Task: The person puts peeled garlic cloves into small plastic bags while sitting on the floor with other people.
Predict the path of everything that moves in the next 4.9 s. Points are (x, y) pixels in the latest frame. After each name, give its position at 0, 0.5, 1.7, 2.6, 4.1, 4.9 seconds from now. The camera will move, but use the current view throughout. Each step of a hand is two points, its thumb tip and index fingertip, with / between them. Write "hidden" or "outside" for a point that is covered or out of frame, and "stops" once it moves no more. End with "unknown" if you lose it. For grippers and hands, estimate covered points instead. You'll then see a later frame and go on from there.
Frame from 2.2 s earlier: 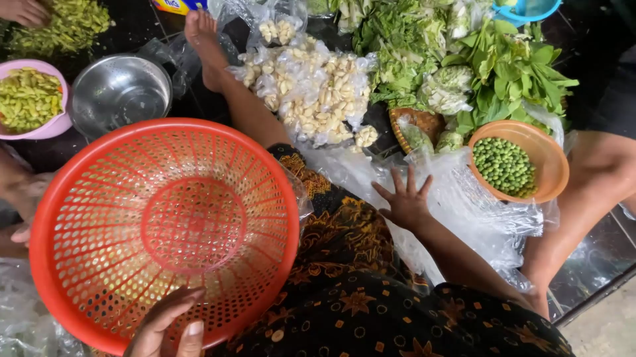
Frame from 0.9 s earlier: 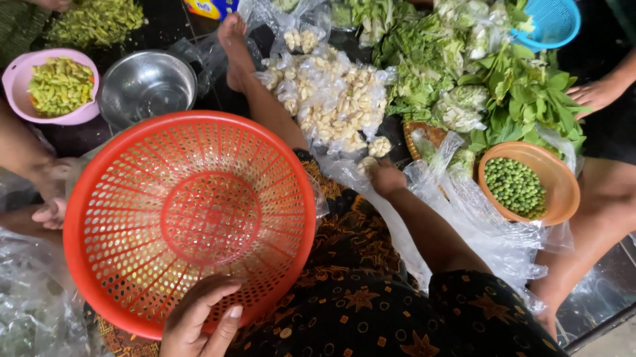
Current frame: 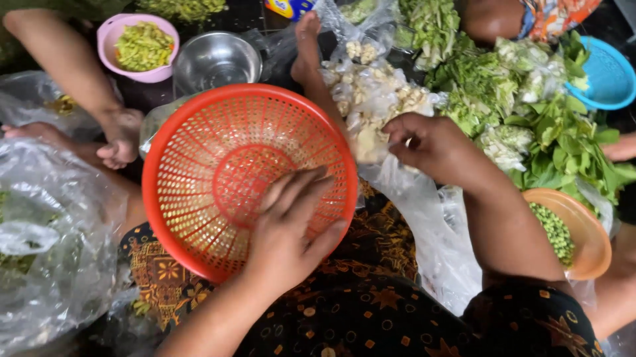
small clear plastic garlic bag: (372, 142) (282, 263) (247, 202) (280, 164) (247, 169) (221, 160)
left hand: (342, 224)/(330, 180) (287, 231)/(285, 220) (222, 187)/(235, 178) (274, 178)/(257, 153) (266, 212)/(215, 158) (247, 181)/(251, 180)
right hand: (398, 153)/(388, 137) (300, 235)/(289, 217) (291, 169)/(293, 154) (284, 182)/(277, 147) (254, 134)/(250, 130) (366, 115)/(356, 103)

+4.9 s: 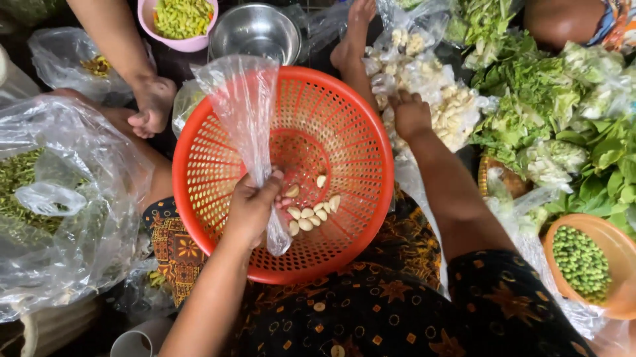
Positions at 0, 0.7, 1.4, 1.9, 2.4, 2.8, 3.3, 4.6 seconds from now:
small clear plastic garlic bag: (254, 149) (325, 102) (278, 206) (230, 192) (217, 184) (220, 175) (229, 183) (263, 161)
small clear plastic garlic bag: hidden (376, 123) (290, 206) (298, 150) (287, 152) (309, 202) (331, 189) (296, 182)
left hand: (278, 171)/(282, 171) (367, 162)/(332, 109) (295, 183)/(296, 198) (255, 193)/(248, 188) (246, 194)/(241, 184) (256, 197)/(245, 179) (256, 195)/(250, 188) (286, 192)/(278, 163)
right hand: (400, 112)/(390, 99) (378, 60)/(372, 36) (294, 202)/(291, 197) (313, 125)/(318, 121) (310, 105)/(314, 105) (314, 116)/(311, 110) (356, 167)/(356, 167) (276, 163)/(263, 143)

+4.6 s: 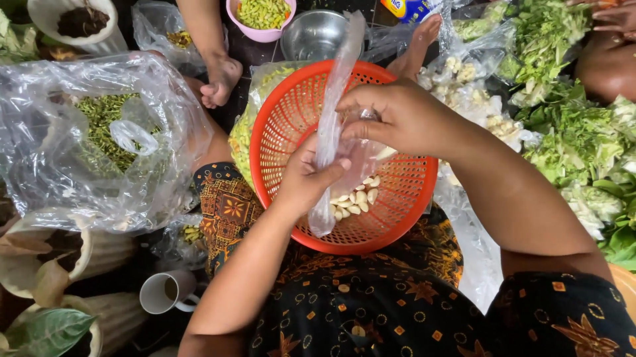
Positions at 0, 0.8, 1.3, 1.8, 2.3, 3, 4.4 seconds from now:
small clear plastic garlic bag: (330, 134) (324, 117) (331, 118) (289, 125) (319, 146) (357, 144) (300, 173)
small clear plastic garlic bag: (360, 159) (382, 138) (363, 155) (346, 222) (362, 225) hidden hidden
small clear plastic garlic bag: hidden hidden hidden hidden hidden (464, 134) (356, 176)
left hand: (343, 168)/(343, 139) (333, 159)/(339, 144) (340, 190)/(336, 132) (299, 139)/(305, 137) (347, 164)/(337, 156) (385, 171)/(379, 145) (316, 165)/(329, 154)
right hand: (351, 135)/(343, 113) (405, 104)/(407, 102) (381, 85)/(383, 82) (490, 51)/(490, 51) (454, 142)/(459, 140) (474, 110)/(469, 109) (379, 174)/(378, 156)

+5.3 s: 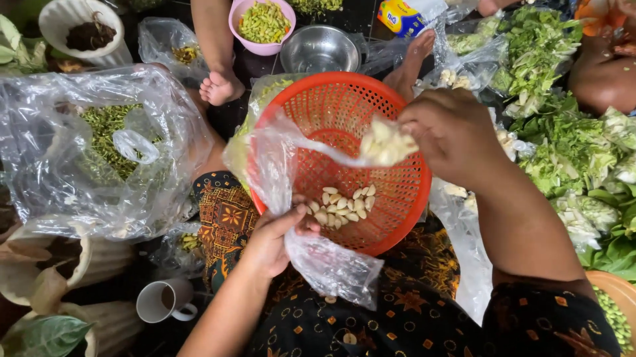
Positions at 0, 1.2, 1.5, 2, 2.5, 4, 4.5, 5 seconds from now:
small clear plastic garlic bag: (288, 213) (306, 156) (304, 151) (285, 140) (255, 146) (310, 143) (342, 169) (283, 174)
small clear plastic garlic bag: (383, 144) (351, 170) (349, 183) (357, 158) (358, 167) hidden hidden hidden
small clear plastic garlic bag: hidden hidden hidden hidden hidden (438, 162) (437, 155) (354, 162)
left hand: (300, 210)/(304, 200) (323, 176)/(326, 168) (324, 179)/(325, 172) (316, 165)/(312, 151) (280, 153)/(281, 146) (339, 160)/(335, 156) (400, 196)/(384, 168) (316, 180)/(306, 183)
right hand: (406, 124)/(399, 125) (373, 154)/(371, 154) (362, 157)/(376, 158) (367, 129)/(366, 131) (380, 120)/(379, 122) (442, 154)/(446, 151) (434, 183)/(442, 175) (383, 144)/(395, 108)

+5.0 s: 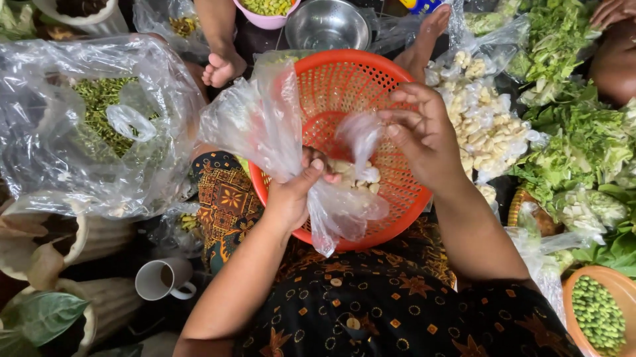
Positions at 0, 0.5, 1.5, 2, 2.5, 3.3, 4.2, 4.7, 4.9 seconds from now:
small clear plastic garlic bag: (283, 154) (255, 172) (286, 158) (281, 149) (272, 161) (309, 142) (307, 154) (311, 134) (312, 123)
small clear plastic garlic bag: (358, 144) (319, 183) (346, 166) (339, 167) (378, 134) (378, 127) (368, 138) (392, 122) (394, 115)
left hand: (317, 161)/(306, 164) (278, 176)/(277, 175) (306, 185)/(303, 166) (335, 183)/(321, 159) (291, 196)/(306, 192) (333, 178)/(326, 160) (314, 159)/(313, 151) (316, 155)/(319, 151) (330, 160)/(331, 150)
right hand: (388, 126)/(404, 87) (322, 197)/(310, 164) (362, 167)/(370, 158) (353, 151)/(350, 148) (425, 107)/(421, 104) (365, 153)/(357, 147) (367, 162)/(373, 126) (356, 151)/(362, 149) (341, 178)/(374, 177)

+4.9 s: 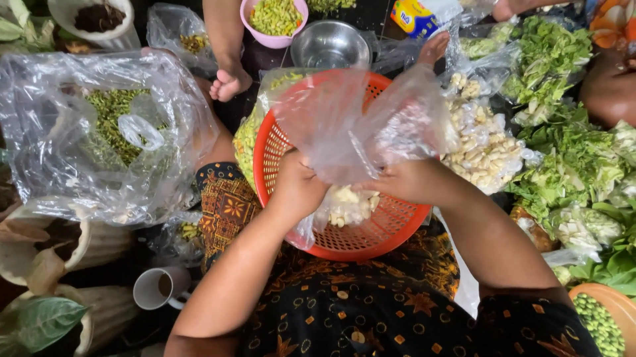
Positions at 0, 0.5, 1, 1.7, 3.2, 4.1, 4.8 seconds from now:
small clear plastic garlic bag: (323, 134) (274, 133) (307, 135) (314, 144) (348, 173) (293, 169) (297, 163)
small clear plastic garlic bag: (402, 129) (390, 146) hidden hidden hidden hidden hidden
small clear plastic garlic bag: hidden hidden hidden (441, 146) (394, 211) (342, 168) (337, 174)
left hand: (339, 170)/(341, 160) (321, 151)/(303, 128) (324, 157)/(333, 153) (335, 158)/(334, 150) (377, 204)/(387, 189) (317, 184)/(312, 178) (316, 169)/(313, 162)
right hand: (349, 188)/(382, 188) (399, 124)/(398, 121) (481, 90)/(485, 89) (454, 144)/(453, 146) (462, 97)/(457, 72) (370, 187)/(369, 176) (346, 186)/(348, 159)

